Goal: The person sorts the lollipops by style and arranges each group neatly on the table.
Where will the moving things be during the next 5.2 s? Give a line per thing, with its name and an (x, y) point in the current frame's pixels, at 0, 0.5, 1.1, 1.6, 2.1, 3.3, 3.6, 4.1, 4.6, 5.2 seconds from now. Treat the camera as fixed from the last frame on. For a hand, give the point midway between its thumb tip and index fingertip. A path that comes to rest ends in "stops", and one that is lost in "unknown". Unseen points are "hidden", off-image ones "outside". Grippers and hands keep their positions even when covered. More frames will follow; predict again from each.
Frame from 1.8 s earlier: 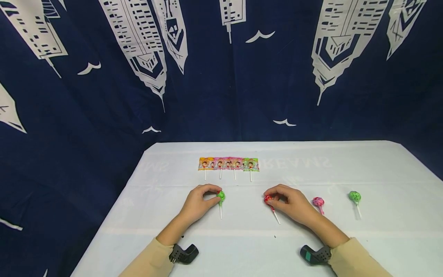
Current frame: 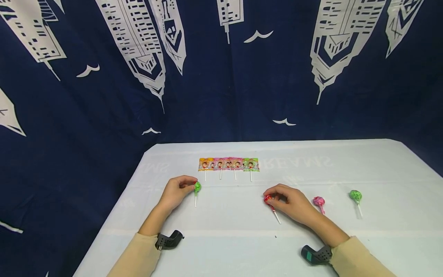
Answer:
red round lollipop: (269, 202) (268, 201) (268, 201) (265, 200) (236, 189) (208, 189) stops
right hand: (270, 199) (270, 199) (271, 200) (266, 197) (239, 187) (211, 186) (210, 186) (210, 186) (211, 186) (234, 180)

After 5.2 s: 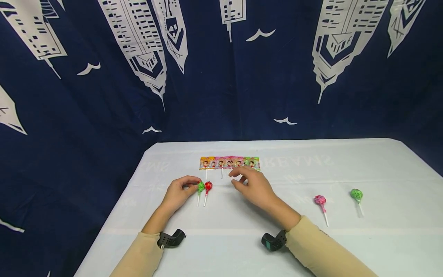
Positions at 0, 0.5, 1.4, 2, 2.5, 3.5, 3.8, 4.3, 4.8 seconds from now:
pink round lollipop: (321, 203) (321, 203) (321, 203) (320, 202) (319, 201) (314, 195) (302, 189) (275, 185) (251, 186)
right hand: (236, 179) (279, 178) (317, 192) (321, 197) (320, 198) (315, 192) (302, 186) (276, 182) (253, 183)

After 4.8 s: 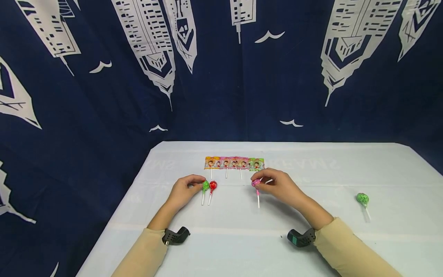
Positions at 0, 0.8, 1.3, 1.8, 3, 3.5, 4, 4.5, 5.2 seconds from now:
pink round lollipop: (256, 186) (226, 188) (221, 188) stops
right hand: (258, 183) (228, 186) (224, 184) (223, 184) (231, 184) (257, 188) (296, 188) (329, 184) (361, 187)

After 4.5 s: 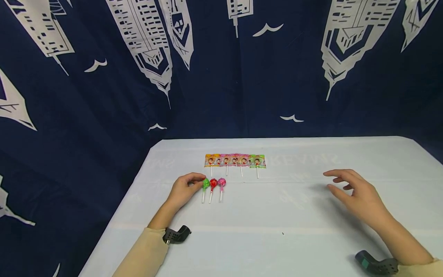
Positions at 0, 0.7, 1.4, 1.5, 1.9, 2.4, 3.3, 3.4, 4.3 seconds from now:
green round lollipop: (366, 197) (366, 197) (366, 196) (366, 196) (366, 195) (364, 194) (329, 182) (323, 181) (276, 184)
right hand: (330, 180) (363, 183) (366, 188) (366, 188) (366, 188) (362, 187) (330, 176) (325, 176) (279, 181)

